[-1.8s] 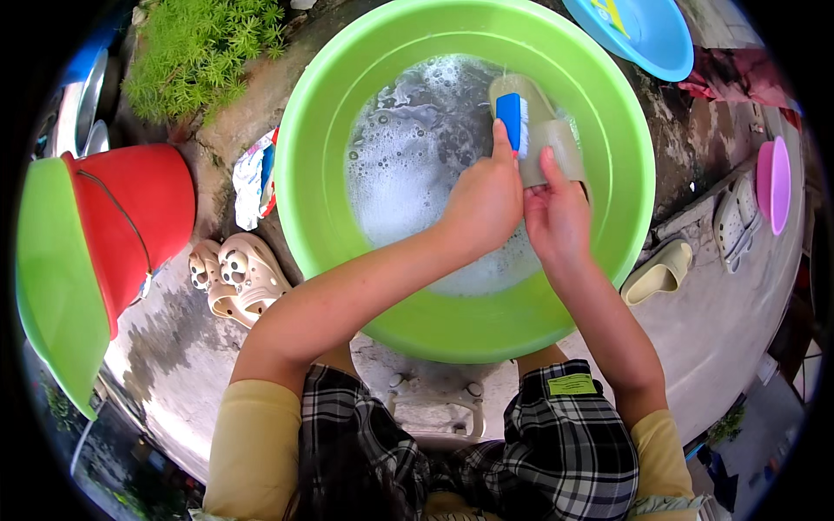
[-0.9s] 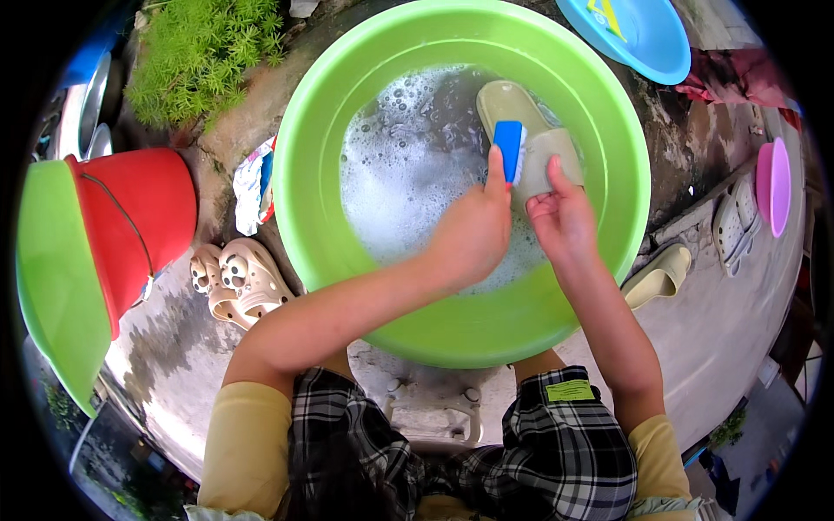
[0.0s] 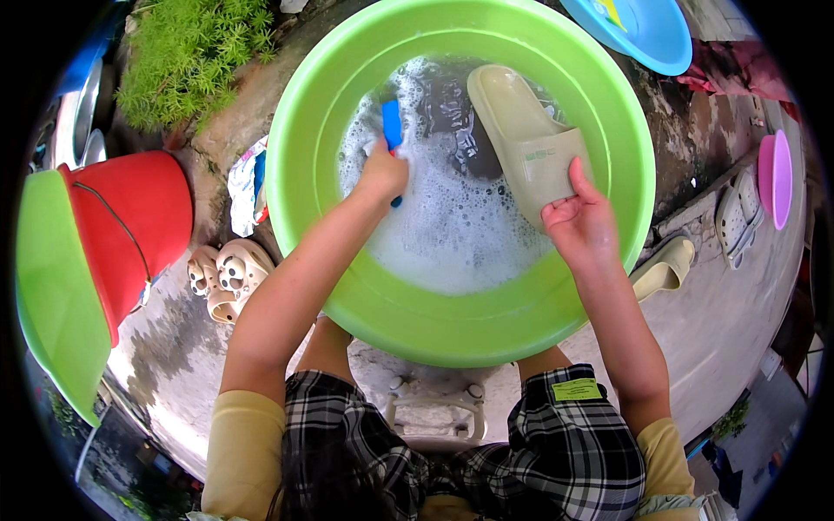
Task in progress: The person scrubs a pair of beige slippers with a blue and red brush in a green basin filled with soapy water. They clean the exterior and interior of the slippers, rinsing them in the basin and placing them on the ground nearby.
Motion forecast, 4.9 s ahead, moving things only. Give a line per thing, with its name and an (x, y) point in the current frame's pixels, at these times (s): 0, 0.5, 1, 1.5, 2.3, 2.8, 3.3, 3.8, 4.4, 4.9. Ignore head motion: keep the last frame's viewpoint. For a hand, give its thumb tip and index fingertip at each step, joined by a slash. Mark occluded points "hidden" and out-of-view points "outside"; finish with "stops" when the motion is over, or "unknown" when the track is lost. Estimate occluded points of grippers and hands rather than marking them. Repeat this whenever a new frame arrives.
blue and red scrub brush: (392, 129) (522, 161) (527, 161) (470, 107) (477, 129) (415, 100) (512, 192) (457, 155) (419, 166) (451, 123)
olive-beige slide slipper: (529, 145) (531, 158) (501, 180) (508, 181) (538, 158) (562, 152) (555, 158) (514, 192) (482, 160) (500, 148)
left hand: (394, 150)/(386, 130) (485, 191)/(504, 144) (487, 191)/(509, 145) (456, 151)/(452, 107) (500, 191)/(499, 181) (423, 134)/(430, 143) (475, 212)/(477, 207) (453, 203)/(440, 169) (425, 186)/(419, 173) (461, 166)/(455, 161)
right hand: (579, 159)/(559, 151) (582, 159)/(569, 154) (555, 171)/(540, 169) (557, 171)/(534, 170) (586, 175)/(560, 160) (548, 225)/(551, 166) (529, 212)/(537, 188) (532, 163)/(522, 159) (478, 163)/(508, 130) (531, 155)/(533, 143)

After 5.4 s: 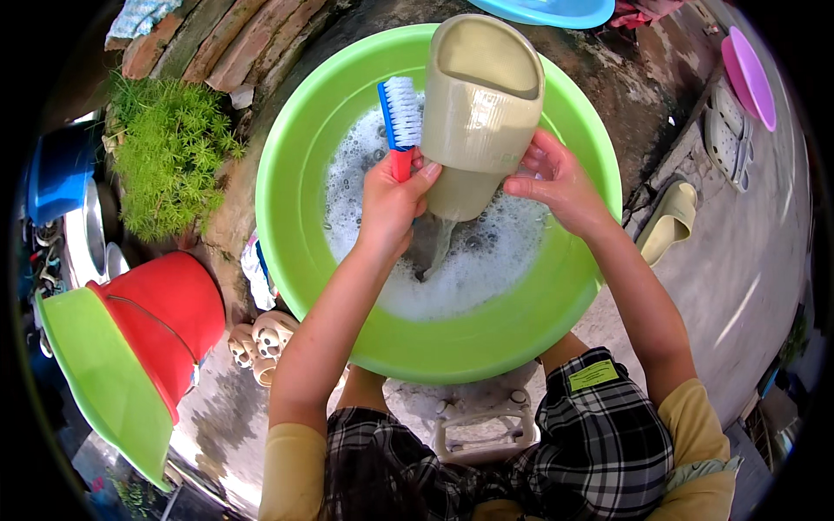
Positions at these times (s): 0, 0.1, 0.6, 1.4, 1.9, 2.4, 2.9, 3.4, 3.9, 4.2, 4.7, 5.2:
blue and red scrub brush: (400, 122) (392, 116) (387, 123) (468, 164) (405, 172) (402, 192) (407, 197) (412, 193) (283, 195) (208, 340) (293, 381) (228, 424)
olive-beige slide slipper: (478, 120) (467, 108) (461, 107) (474, 93) (551, 78) (733, 205) (678, 248) (681, 246) (679, 255) stops
beige clog with cartoon face: (275, 337) (275, 337) (275, 337) (275, 337) (275, 337) (275, 337) (275, 337) (275, 337) (275, 337) (275, 337) (303, 348) (255, 364)
left hand: (438, 163)/(434, 155) (438, 156)/(433, 153) (434, 159)/(422, 157) (458, 205)/(458, 156) (395, 207)/(395, 170) (393, 223)/(389, 188) (397, 227)/(394, 195) (399, 225)/(400, 190) (312, 221)/(281, 197) (228, 334)/(237, 347) (317, 375)/(312, 384) (259, 400)/(253, 417)
right hand: (505, 181)/(504, 130) (504, 182)/(496, 140) (496, 181)/(483, 157) (488, 182)/(485, 150) (579, 137)/(584, 106) (724, 229)/(717, 224) (678, 269)/(680, 264) (676, 258)/(669, 268) (655, 190)/(653, 196) (623, 172)/(620, 178) (538, 182)/(544, 184) (527, 218)/(530, 219)

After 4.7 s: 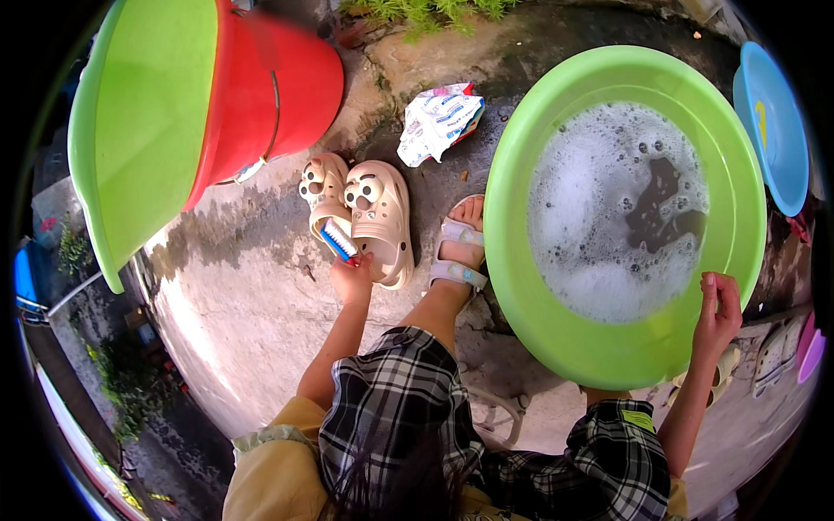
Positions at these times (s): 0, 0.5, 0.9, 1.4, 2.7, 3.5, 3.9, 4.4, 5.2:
blue and red scrub brush: (341, 245) (268, 253) (627, 172) (671, 212) (658, 161) (598, 129) (659, 163) (646, 168) (675, 216)
beige clog with cartoon face: (379, 221) (365, 210) (651, 241) (678, 246) (655, 222) (636, 206) (631, 232) (633, 237) (641, 238)
left hand: (371, 256)/(359, 261) (329, 249)/(307, 264) (633, 236)/(619, 232) (663, 295)/(660, 250) (656, 198)/(637, 191) (603, 149)/(590, 133) (651, 182)/(647, 152) (635, 189)/(632, 158) (655, 237)/(672, 215)
right hand: (711, 278)/(709, 281) (690, 293)/(689, 294) (668, 302)/(693, 231) (683, 323)/(703, 259) (653, 280)/(677, 231) (642, 207)/(664, 212) (645, 227)/(662, 229) (652, 230)/(664, 226) (649, 233)/(672, 227)

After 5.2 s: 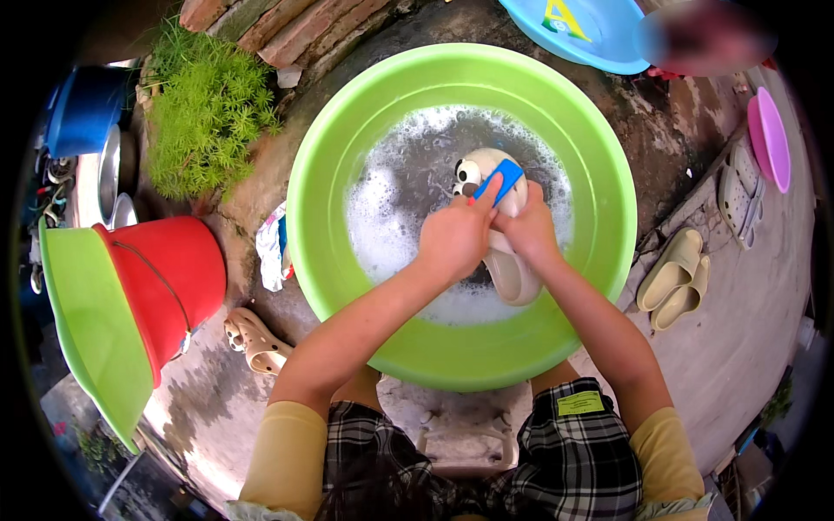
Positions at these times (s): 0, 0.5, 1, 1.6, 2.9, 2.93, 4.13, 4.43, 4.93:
blue and red scrub brush: (499, 182) (474, 161) (501, 202) (504, 195) (413, 141) (403, 172) (445, 138) (469, 184) (437, 147)
beige clog with cartoon face: (502, 219) (494, 212) (479, 201) (480, 197) (496, 222) (492, 222) (487, 203) (493, 214) (490, 213)
left hand: (490, 216)/(496, 183) (471, 188)/(470, 156) (496, 242)/(487, 201) (499, 232)/(492, 197) (409, 172)/(410, 151) (410, 175)/(411, 156) (434, 168)/(428, 140) (450, 200)/(446, 169) (433, 175)/(425, 150)
right hand: (494, 214)/(520, 188) (489, 222)/(515, 198) (487, 229)/(511, 204) (488, 230)/(516, 204) (513, 186)/(496, 193) (512, 184)/(495, 192) (497, 204)/(502, 180) (498, 206)/(506, 187) (500, 207)/(506, 186)

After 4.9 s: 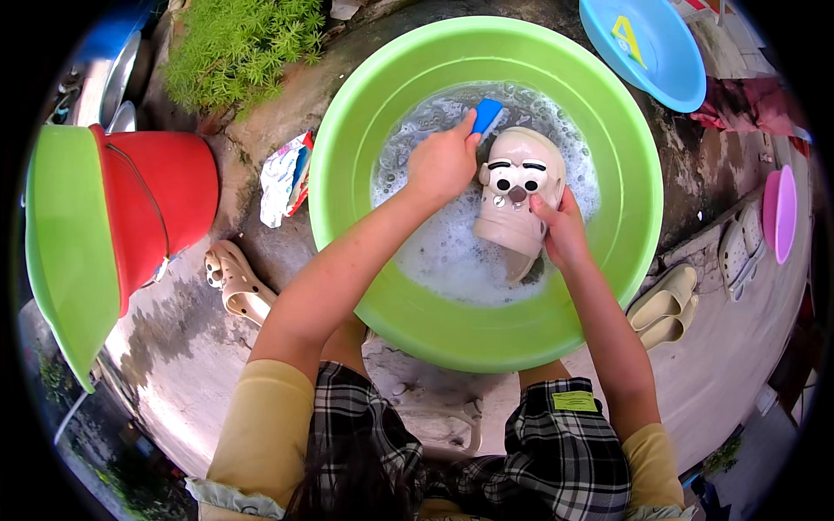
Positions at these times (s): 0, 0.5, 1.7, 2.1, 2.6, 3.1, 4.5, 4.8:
blue and red scrub brush: (486, 120) (496, 119) (281, 238) (278, 237) (259, 212) (272, 207) (535, 140) (576, 110)
beige clog with cartoon face: (519, 198) (519, 196) hidden (537, 180) (536, 181) (535, 182) (540, 183) (579, 184)
left hand: (476, 145)/(472, 119) (482, 151)/(488, 118) (272, 258)/(267, 244) (271, 257)/(265, 242) (256, 220)/(250, 217) (277, 204)/(272, 207) (516, 173)/(515, 131) (575, 163)/(540, 77)
right hand: (532, 195)/(540, 177) (561, 179)/(543, 166) unknown

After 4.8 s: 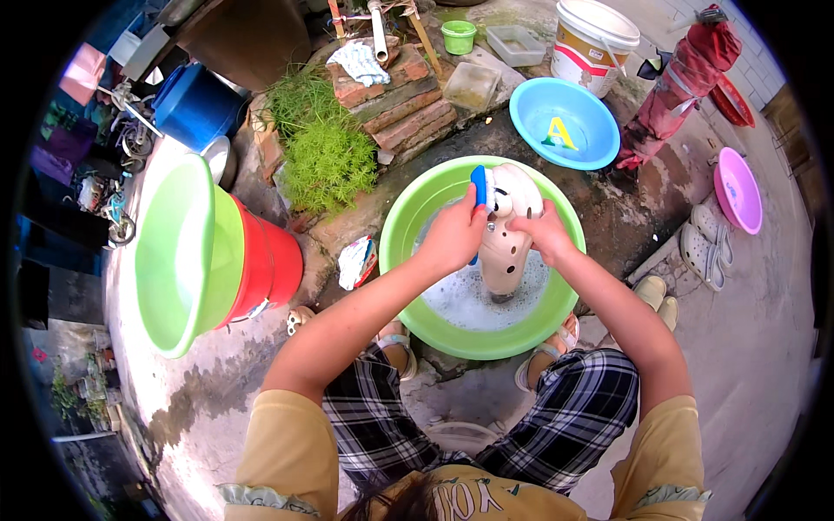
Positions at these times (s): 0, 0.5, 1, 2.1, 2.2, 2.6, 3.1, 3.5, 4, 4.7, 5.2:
blue and red scrub brush: (480, 190) (487, 188) (513, 203) (505, 185) (512, 186) (495, 187) (480, 197) (510, 224) (505, 215) (429, 196) (425, 203)
beige clog with cartoon face: (508, 227) (521, 235) (542, 199) (514, 241) (515, 245) (515, 247) (509, 264) (508, 252) (508, 244) (500, 229) (481, 231)
left hand: (480, 207)/(468, 183) (503, 235)/(478, 189) (516, 246)/(496, 202) (493, 217)/(503, 186) (490, 212)/(500, 183) (487, 219)/(498, 193) (481, 237)/(492, 208) (486, 252)/(497, 224) (480, 245)/(491, 212) (457, 203)/(457, 219) (438, 199)/(463, 219)
right hand: (509, 224)/(523, 202) (523, 237)/(539, 211) (531, 218)/(547, 196) (517, 244)/(536, 206) (515, 248)/(535, 209) (515, 255)/(534, 211) (507, 264)/(526, 222) (509, 262)/(524, 215) (515, 262)/(526, 211) (511, 263)/(492, 210) (501, 270)/(496, 211)

